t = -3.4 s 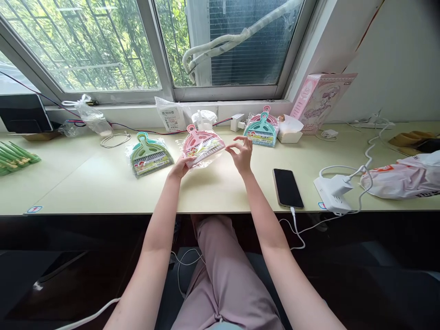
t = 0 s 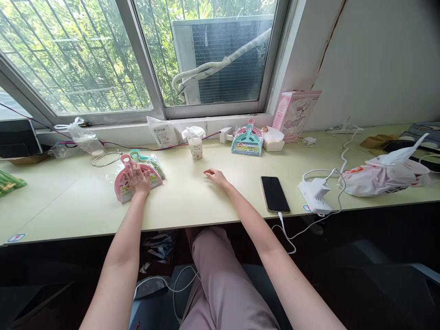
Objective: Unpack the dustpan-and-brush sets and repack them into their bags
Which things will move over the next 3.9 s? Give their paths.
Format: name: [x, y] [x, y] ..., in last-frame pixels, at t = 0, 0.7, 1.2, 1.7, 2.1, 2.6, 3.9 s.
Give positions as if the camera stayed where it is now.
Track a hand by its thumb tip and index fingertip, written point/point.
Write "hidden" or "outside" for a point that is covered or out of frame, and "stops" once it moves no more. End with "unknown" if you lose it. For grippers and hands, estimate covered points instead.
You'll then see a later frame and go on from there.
teal dustpan: [247, 142] [247, 142] [243, 145] [208, 148] [192, 162] [195, 162] [202, 159]
teal hand brush: [247, 143] [247, 143] [244, 146] [210, 150] [192, 164] [196, 164] [203, 160]
printed label card of teal set: [246, 148] [246, 148] [243, 152] [212, 157] [196, 173] [202, 174] [209, 169]
clear plastic bag of teal set: [247, 143] [247, 143] [244, 147] [209, 150] [193, 165] [195, 164] [137, 168]
left hand: [149, 171]/[141, 163] [139, 163]/[134, 155] [159, 168]/[162, 164] [185, 157]/[194, 156] [182, 160]/[184, 161] [177, 158]/[186, 158] [149, 161]/[136, 157]
right hand: [206, 174]/[203, 175] [261, 142]/[265, 143] [256, 146]/[257, 147] [227, 142]/[224, 145] [196, 172]/[195, 175] [205, 162]/[206, 164] [210, 162]/[214, 161]

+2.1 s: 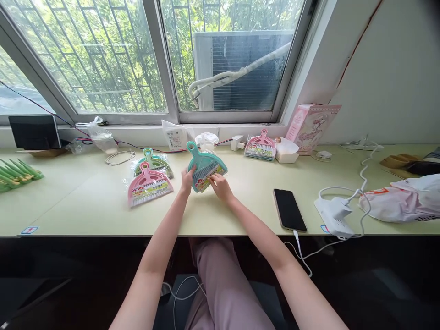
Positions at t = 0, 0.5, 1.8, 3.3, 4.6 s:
teal dustpan: [206, 168] [208, 167] [216, 165] [216, 179] [202, 184]
teal hand brush: [206, 170] [209, 169] [216, 166] [219, 175] [239, 185]
printed label card of teal set: [209, 179] [215, 180] [223, 176] [256, 179] [256, 179]
clear plastic bag of teal set: [206, 171] [208, 169] [152, 170] [153, 176] [153, 176]
left hand: [196, 165]/[197, 166] [191, 162]/[199, 163] [165, 164]/[152, 159] [211, 172]/[213, 164] [191, 179]/[191, 178]
right hand: [210, 178]/[207, 181] [218, 169]/[219, 171] [223, 169]/[227, 168] [216, 172]/[218, 173] [248, 175]/[246, 174]

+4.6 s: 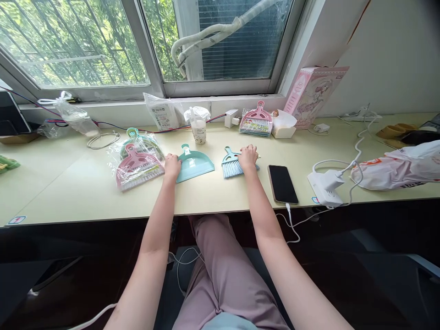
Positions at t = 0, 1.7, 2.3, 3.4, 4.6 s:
teal dustpan: [194, 165] [210, 159] [207, 155] [207, 148] [202, 150]
teal hand brush: [232, 164] [210, 161] [208, 157] [207, 149] [202, 151]
printed label card of teal set: [248, 156] [248, 156] [239, 158] [214, 156] [210, 157]
left hand: [181, 160]/[181, 159] [202, 151]/[203, 146] [200, 153]/[199, 152] [207, 155]/[192, 140] [152, 159]/[152, 153]
right hand: [241, 153]/[239, 152] [215, 148]/[216, 150] [246, 146]/[247, 147] [217, 146]/[223, 150] [207, 153]/[210, 152]

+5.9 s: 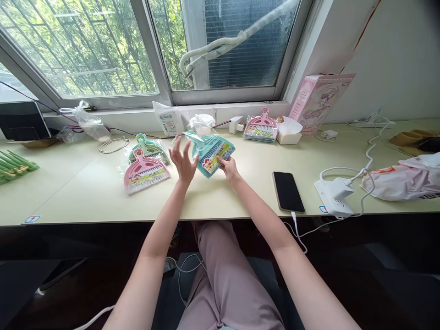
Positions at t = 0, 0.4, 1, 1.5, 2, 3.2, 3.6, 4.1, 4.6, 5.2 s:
teal dustpan: [213, 153] [214, 150] [207, 153] [210, 152] [213, 149] [209, 146] [220, 143] [208, 147] [198, 140] [203, 149]
teal hand brush: [214, 153] [214, 150] [208, 154] [210, 153] [214, 150] [209, 147] [220, 144] [209, 148] [199, 141] [204, 149]
printed label card of teal set: [218, 159] [219, 157] [214, 161] [216, 159] [219, 156] [212, 156] [222, 151] [211, 154] [200, 148] [207, 154]
clear plastic bag of teal set: [195, 145] [200, 129] [181, 128] [189, 127] [210, 141] [209, 146] [221, 143] [209, 148] [199, 142] [204, 150]
left hand: [197, 154]/[188, 143] [194, 149]/[195, 146] [181, 149]/[187, 147] [196, 161]/[196, 147] [195, 154]/[199, 147] [208, 160]/[204, 151] [218, 170]/[223, 161] [205, 158]/[204, 156] [193, 153]/[191, 150] [198, 160]/[197, 160]
right hand: [215, 156]/[218, 155] [218, 154]/[220, 153] [212, 157]/[215, 156] [215, 156]/[218, 155] [217, 154]/[220, 154] [218, 153]/[220, 151] [224, 152]/[227, 147] [218, 150]/[217, 153] [216, 151]/[211, 155] [220, 151]/[220, 153]

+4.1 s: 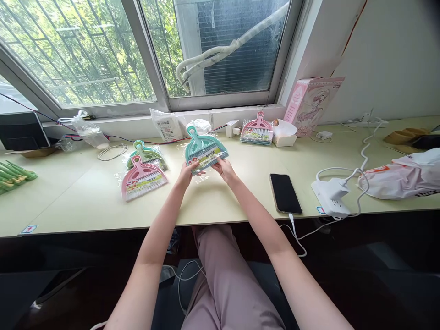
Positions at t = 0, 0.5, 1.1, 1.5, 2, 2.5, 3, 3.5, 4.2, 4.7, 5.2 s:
teal dustpan: [205, 151] [194, 145] [200, 154] [204, 152] [210, 151] [212, 151] [206, 151] [162, 170] [140, 180] [146, 165] [144, 168]
teal hand brush: [206, 152] [195, 146] [200, 154] [205, 153] [210, 152] [212, 152] [206, 153] [163, 171] [141, 181] [148, 166] [144, 169]
printed label card of teal set: [208, 159] [197, 152] [204, 159] [206, 160] [210, 160] [212, 159] [207, 161] [165, 180] [147, 184] [152, 168] [145, 175]
clear plastic bag of teal set: [205, 153] [195, 147] [200, 155] [204, 154] [210, 152] [212, 152] [206, 153] [163, 172] [141, 181] [147, 165] [144, 170]
left hand: [202, 162]/[201, 160] [190, 158]/[188, 156] [195, 165]/[194, 165] [199, 166]/[199, 162] [203, 169]/[202, 157] [207, 172]/[193, 146] [193, 159]/[194, 158] [146, 184]/[146, 180] [147, 173]/[140, 162] [146, 157]/[141, 148] [190, 176]/[198, 174]
right hand: [215, 154]/[214, 157] [212, 156]/[208, 160] [217, 155]/[217, 157] [221, 154]/[221, 153] [223, 153]/[223, 154] [225, 153]/[226, 155] [218, 156]/[219, 155] [203, 168]/[198, 171] [201, 173]/[198, 176] [221, 157]/[218, 158] [259, 142]/[266, 139]

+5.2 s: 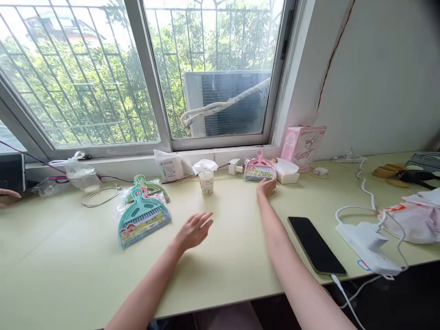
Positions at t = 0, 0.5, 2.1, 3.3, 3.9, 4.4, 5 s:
pink dustpan with brush: [259, 169] [260, 169] [215, 215] [206, 211] [218, 210] [219, 213] [214, 209]
printed label card of pink set: [258, 173] [258, 174] [218, 229] [212, 221] [228, 219] [231, 221] [236, 215]
clear plastic bag of pink set: [259, 171] [260, 171] [217, 220] [209, 218] [222, 218] [152, 209] [156, 216]
left hand: [203, 226]/[211, 222] [191, 216]/[198, 213] [211, 212]/[210, 206] [192, 208]/[196, 202] [196, 206]/[204, 209] [134, 224]/[128, 224] [202, 209]/[205, 207]
right hand: [268, 181]/[274, 178] [272, 176]/[278, 176] [227, 224]/[225, 221] [224, 226]/[223, 229] [232, 214]/[235, 211] [233, 216]/[236, 212] [236, 212]/[237, 211]

